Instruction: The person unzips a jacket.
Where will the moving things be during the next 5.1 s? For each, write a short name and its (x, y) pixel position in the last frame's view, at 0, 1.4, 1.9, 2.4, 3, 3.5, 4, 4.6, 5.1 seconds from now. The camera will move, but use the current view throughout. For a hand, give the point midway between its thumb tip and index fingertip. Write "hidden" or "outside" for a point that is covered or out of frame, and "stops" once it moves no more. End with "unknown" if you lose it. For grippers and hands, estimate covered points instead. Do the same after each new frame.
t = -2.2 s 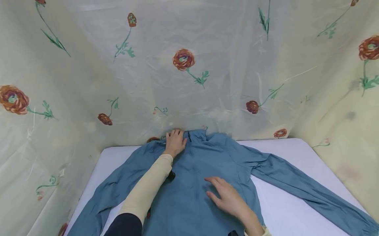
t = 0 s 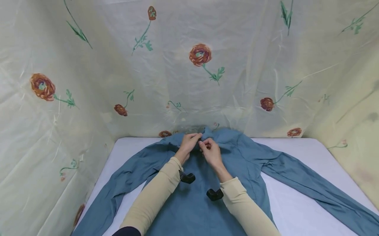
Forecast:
left hand: (207, 135) (203, 133) (201, 132) (199, 131) (197, 128) (206, 141) (204, 137) (202, 135) (202, 135)
right hand: (207, 142) (207, 147) (207, 149) (206, 151) (206, 152) (207, 150) (207, 151) (207, 154) (208, 157)

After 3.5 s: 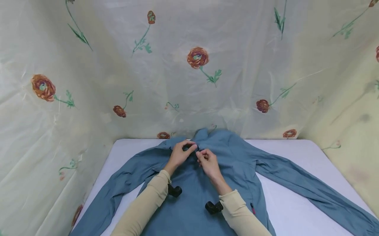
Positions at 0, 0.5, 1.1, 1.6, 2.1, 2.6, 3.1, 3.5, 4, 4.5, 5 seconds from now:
left hand: (204, 142) (202, 138) (200, 136) (200, 136) (199, 135) (198, 134) (198, 134) (197, 133) (196, 134) (195, 136) (206, 164)
right hand: (205, 151) (205, 152) (205, 155) (205, 157) (205, 160) (206, 164) (206, 167) (207, 170) stops

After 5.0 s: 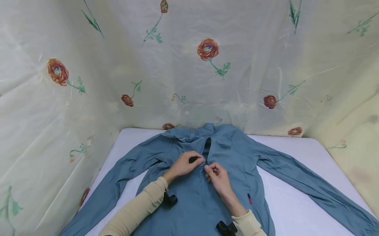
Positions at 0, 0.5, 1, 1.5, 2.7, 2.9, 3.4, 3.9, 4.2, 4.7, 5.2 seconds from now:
left hand: (210, 156) (209, 155) (208, 154) (204, 151) (201, 149) (200, 148) (200, 148) (199, 147) (197, 146) (201, 152) (204, 169)
right hand: (212, 164) (210, 166) (209, 168) (208, 170) (205, 177) (205, 178) (205, 181) (204, 183) (204, 184) (203, 185) (205, 179)

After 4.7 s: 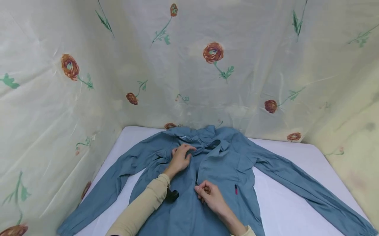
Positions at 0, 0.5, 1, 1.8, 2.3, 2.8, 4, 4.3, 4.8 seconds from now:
left hand: (201, 152) (204, 168) (204, 167) (203, 163) (200, 162) (199, 160) (204, 177) (203, 177) (202, 175)

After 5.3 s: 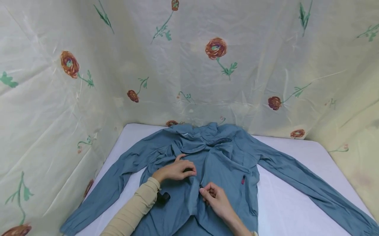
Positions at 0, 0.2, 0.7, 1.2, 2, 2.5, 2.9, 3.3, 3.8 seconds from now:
left hand: (202, 172) (201, 171) (199, 168) (199, 167) (206, 178) (203, 180) (200, 177) stops

